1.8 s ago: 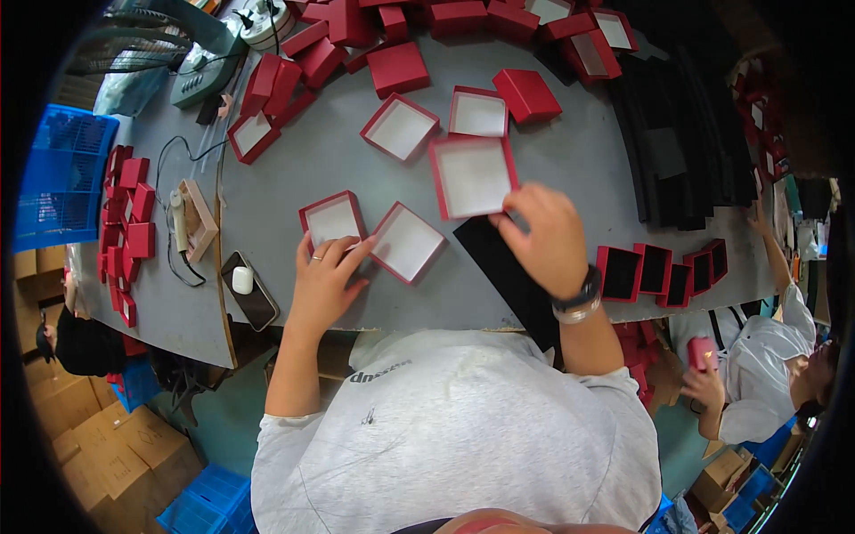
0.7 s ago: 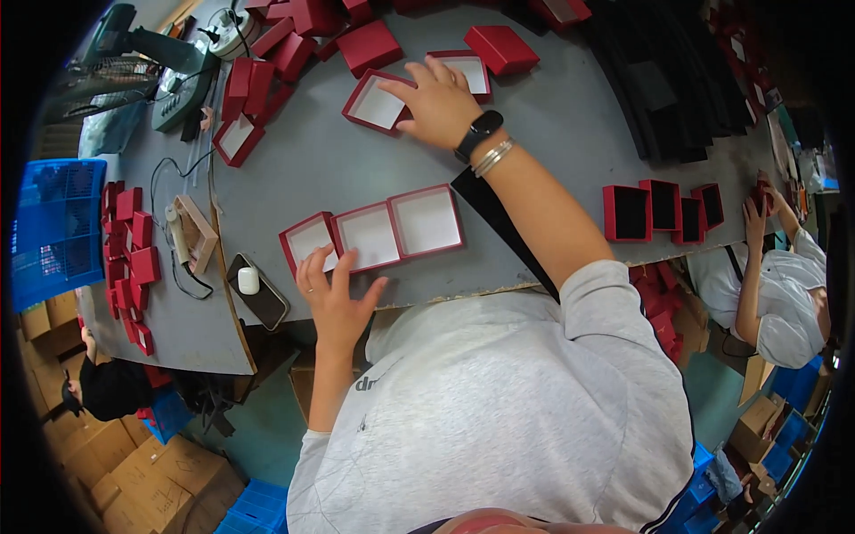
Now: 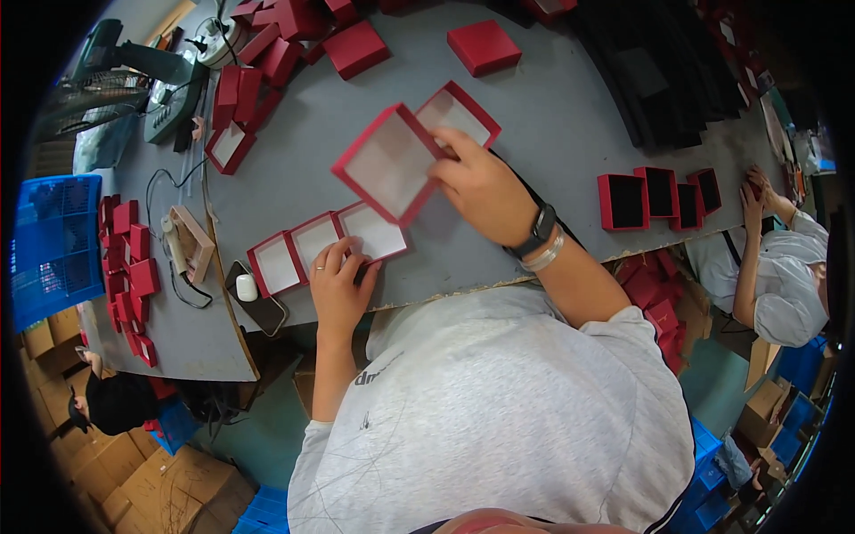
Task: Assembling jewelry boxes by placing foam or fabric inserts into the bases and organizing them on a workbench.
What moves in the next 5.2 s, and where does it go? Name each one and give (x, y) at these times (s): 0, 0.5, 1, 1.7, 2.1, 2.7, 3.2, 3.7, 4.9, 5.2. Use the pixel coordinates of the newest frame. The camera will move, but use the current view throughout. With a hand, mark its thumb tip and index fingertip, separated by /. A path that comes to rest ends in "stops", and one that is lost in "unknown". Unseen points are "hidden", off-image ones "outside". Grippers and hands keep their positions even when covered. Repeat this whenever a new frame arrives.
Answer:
red box base with white interior: (275, 264) (274, 263) (274, 263) (274, 263) (274, 263) (267, 247) (287, 243) (324, 234) (466, 212) (495, 210)
red box base with white interior: (317, 243) (330, 245) (330, 245) (330, 245) (330, 245) (329, 245) (354, 231) (398, 221) (537, 210) (558, 209)
red box base with white interior: (374, 231) (368, 220) (365, 195) (379, 203) (378, 219) (395, 215) (395, 215) (450, 196) (600, 205) (619, 206)
red box base with white interior: (390, 163) (443, 239) (450, 199) (427, 155) (426, 176) (429, 208) (457, 203) (505, 207) (619, 199) (637, 198)
red box base with white interior: (458, 117) (487, 194) (533, 169) (497, 184) (497, 181) (493, 185) (515, 188) (558, 193) (645, 199) (657, 189)
short black foam strip: (497, 206) (497, 206) (591, 207) (548, 154) (560, 146) stops
left hand: (374, 267)/(362, 262) (450, 274)/(428, 229) (448, 217)/(445, 175) (397, 234)/(383, 173) (392, 254)/(365, 206) (353, 277)/(308, 238) (355, 264)/(341, 233) (387, 278)/(386, 222) (506, 254)/(547, 228) (527, 253)/(570, 226)
right hand: (444, 178)/(440, 172) (502, 248)/(511, 197) (590, 235)/(580, 186) (528, 196)/(526, 142) (443, 224)/(443, 209) (466, 238)/(458, 232) (478, 241)/(475, 222) (529, 241)/(528, 226) (608, 230)/(621, 219) (624, 221)/(636, 217)

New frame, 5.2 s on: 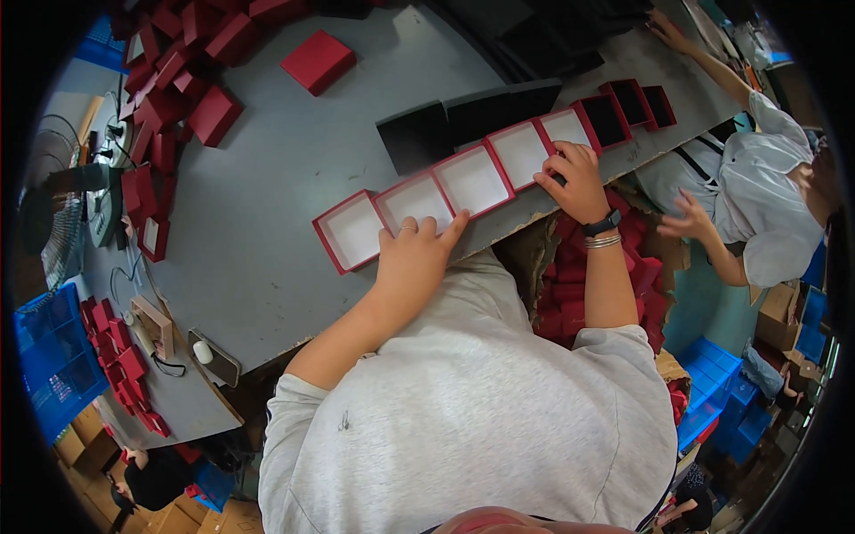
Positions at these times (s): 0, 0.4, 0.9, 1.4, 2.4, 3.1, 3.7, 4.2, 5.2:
red box base with white interior: (472, 183) (471, 183) (460, 195) (460, 195) (460, 195) hidden hidden hidden hidden
short black foam strip: (468, 120) (468, 120) (472, 87) (534, 143) (519, 156) (499, 163) (495, 166) (496, 164) (505, 162)
black square foam insert: hidden hidden hidden hidden hidden (579, 125) (559, 121) (569, 121) (569, 121)
left hand: (425, 251)/(462, 210) (437, 259)/(456, 215) (392, 153)/(358, 109) (434, 167)/(430, 137) (525, 203)/(539, 167) (524, 196)/(534, 159) (523, 195)/(533, 159) (522, 200)/(532, 156) (495, 208)/(490, 161)
right hand: (533, 180)/(549, 170) (541, 162)/(550, 142) (530, 92)/(526, 72) (604, 104)/(611, 67) (572, 118)/(581, 100) (604, 108)/(603, 96) (556, 131)/(576, 107) (569, 158)/(573, 139) (544, 152)/(554, 128)

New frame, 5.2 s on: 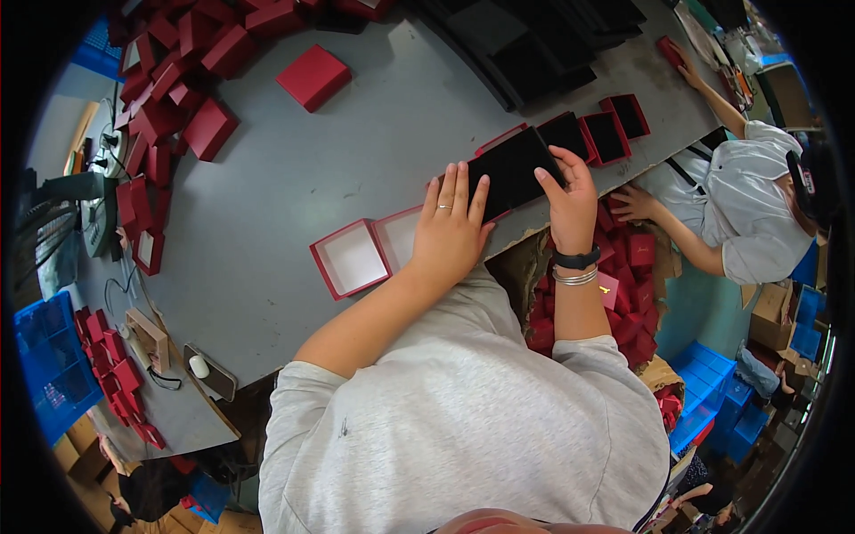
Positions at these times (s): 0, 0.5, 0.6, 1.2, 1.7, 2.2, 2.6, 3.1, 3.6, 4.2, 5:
red box base with white interior: hidden (461, 187) (459, 187) (453, 188) (452, 188) (450, 190) (459, 187) (484, 182) (586, 132) (593, 135) (593, 135)
red box base with white interior: (508, 158) (508, 158) (508, 158) (510, 170) (509, 171) (511, 168) (516, 166) (539, 153) (620, 126) stops
red box base with white interior: (566, 140) (566, 140) (566, 140) (566, 140) (566, 140) (566, 140) (566, 140) (580, 137) (647, 121) (666, 124) (649, 124)
short black foam strip: (497, 176) (459, 186) (460, 184) (455, 186) (455, 186) (452, 188) (460, 184) (484, 180) (590, 130) (597, 132) (597, 132)
black square foam insert: (565, 139) (565, 139) (565, 139) (565, 139) (565, 139) (565, 139) (565, 139) (580, 135) (648, 120) (669, 123) (651, 122)
black square foam insert: hidden (521, 158) (522, 157) (518, 164) (516, 167) (515, 164) (517, 161) (542, 151) (624, 124) (631, 129) (628, 129)
left hand: (488, 225)/(484, 179) (489, 220)/(484, 174) (489, 218)/(487, 174) (490, 218)/(503, 181) (490, 217)/(502, 181) (490, 218)/(498, 182) (472, 231)/(473, 224) (374, 267)/(361, 231) (373, 294)/(355, 264) (336, 294)/(316, 276) (364, 293)/(359, 283)
right hand: (537, 170)/(547, 146) (543, 160)/(552, 140) (542, 156)/(552, 139) (546, 163)/(546, 150) (519, 170)/(516, 143) (506, 192)/(505, 161) (510, 210)/(513, 186) (510, 210)/(502, 182) (615, 143)/(611, 128) (638, 106)/(650, 102) (380, 217)/(367, 176)

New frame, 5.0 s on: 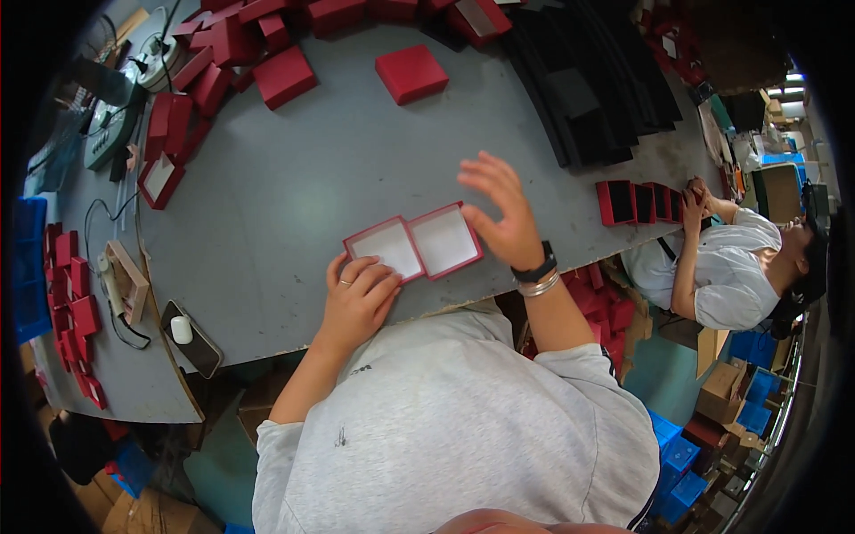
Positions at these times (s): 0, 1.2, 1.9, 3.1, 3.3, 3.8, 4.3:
red box base with white interior: (383, 251) (351, 267) (344, 282) (321, 306) stops
red box base with white interior: (445, 240) (427, 243) (359, 256) stops
red box base with white interior: (412, 73) (484, 231) (408, 200) stops
long black foam strip: hidden hidden (548, 91) (358, 200) (329, 193) (329, 167) (334, 173)
short black foam strip: hidden hidden hidden (322, 239) (361, 183) (381, 169) (485, 150)
left hand: (396, 294)/(396, 282) (411, 286)/(406, 272) (374, 306)/(365, 294) (250, 231)/(235, 216) (226, 216)/(214, 210) (283, 226)/(222, 185) (324, 233)/(305, 153)
right hand: (450, 223)/(448, 183) (492, 233)/(500, 218) (567, 97)/(582, 81) (417, 231)/(401, 208) (434, 205)/(419, 184) (442, 192)/(424, 174) (480, 180)/(493, 152)

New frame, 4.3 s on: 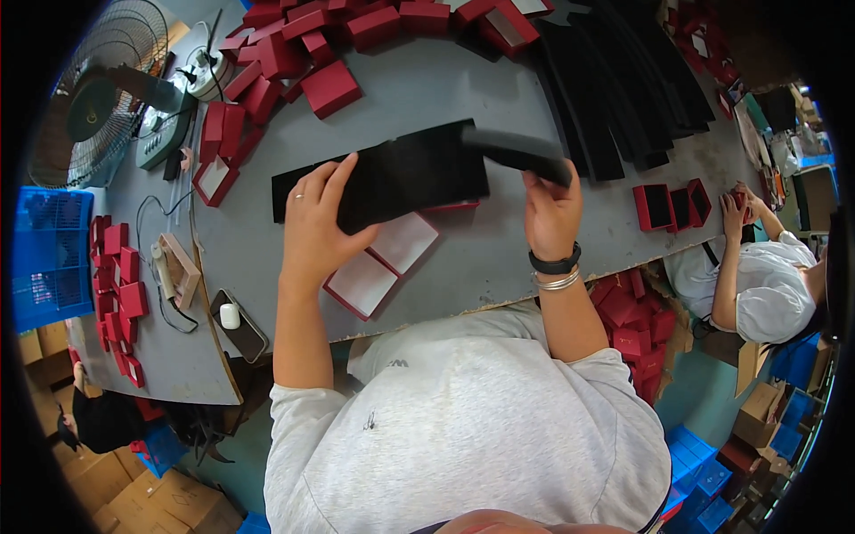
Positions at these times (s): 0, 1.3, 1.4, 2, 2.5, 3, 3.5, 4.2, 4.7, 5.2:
red box base with white interior: (402, 242) (402, 242) (402, 242) (399, 253) (402, 249) (416, 253) stops
short black foam strip: (518, 154) (332, 239) (336, 238) (340, 235) (300, 267) (390, 310) (290, 318) (313, 318) (327, 319) (326, 318)
black square foam insert: hidden (391, 251) (392, 251) (401, 249) (403, 247) (415, 252) stops
left hand: (371, 231)/(353, 157) (358, 291)/(306, 268) (359, 291)/(306, 267) (362, 290)/(309, 264) (320, 324)/(270, 288) (368, 351)/(343, 311) (291, 330)/(279, 296) (307, 328)/(297, 294) (321, 326)/(306, 296) (317, 318)/(305, 295)
right hand: (515, 182)/(526, 155) (404, 234)/(396, 213) (404, 233)/(394, 208) (408, 300)/(390, 260) (431, 290)/(423, 267) (426, 303)/(426, 253) (357, 286)/(349, 246) (374, 333)/(355, 284) (380, 332)/(365, 284) (379, 325)/(354, 296)

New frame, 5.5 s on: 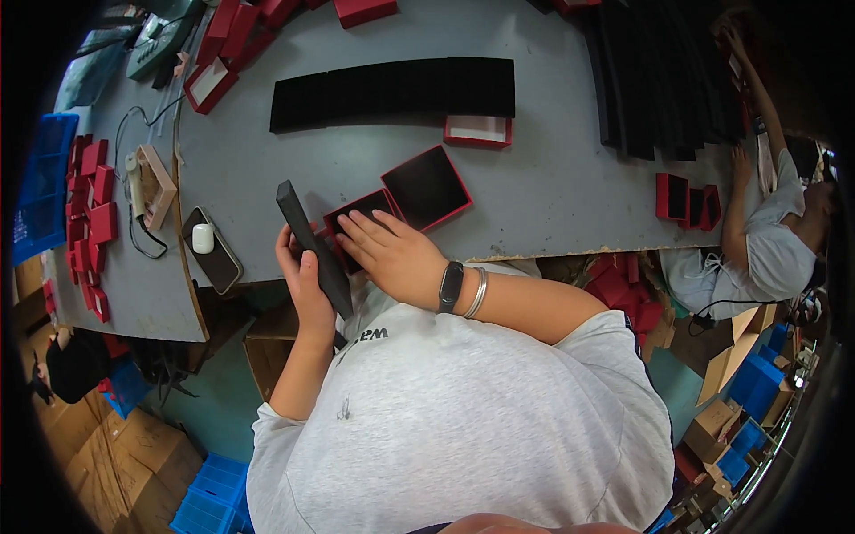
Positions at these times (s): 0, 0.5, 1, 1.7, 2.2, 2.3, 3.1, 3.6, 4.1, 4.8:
red box base with white interior: (362, 230) (362, 230) (362, 228) (368, 209) stops
red box base with white interior: (426, 188) (426, 188) (426, 188) (426, 188) (426, 188) (426, 188) (432, 188) (421, 186) (412, 186) (408, 175)
red box base with white interior: (478, 129) (478, 129) (478, 129) (506, 151) (522, 194) (508, 183) (498, 205) (503, 209) (505, 208) (495, 201)
short black foam strip: (314, 248) (310, 248) (312, 247) (367, 249) (361, 227) (366, 225) (531, 202) (502, 197) (499, 206) (491, 198)
black square foam insert: (426, 187) (426, 187) (426, 187) (426, 187) (426, 187) (426, 187) (433, 186) (422, 183) (413, 185) (411, 174)
black square foam insert: (361, 228) (361, 230) (361, 227) (379, 206) stops
left hand: (300, 250)/(290, 221) (307, 259)/(286, 220) (313, 262)/(285, 219) (378, 297)/(338, 226) (373, 271)/(338, 207) (377, 271)/(340, 207) (462, 274)/(464, 212) (493, 246)/(489, 174) (485, 247)/(481, 187) (470, 239)/(466, 177)
right hand: (369, 265)/(343, 237) (394, 274)/(381, 256) (382, 270)/(361, 262) (527, 171)/(525, 162) (534, 200)/(533, 168) (524, 192)/(518, 165) (550, 202)/(556, 176) (506, 205)/(532, 173) (500, 248)/(516, 210) (484, 232)/(483, 191)

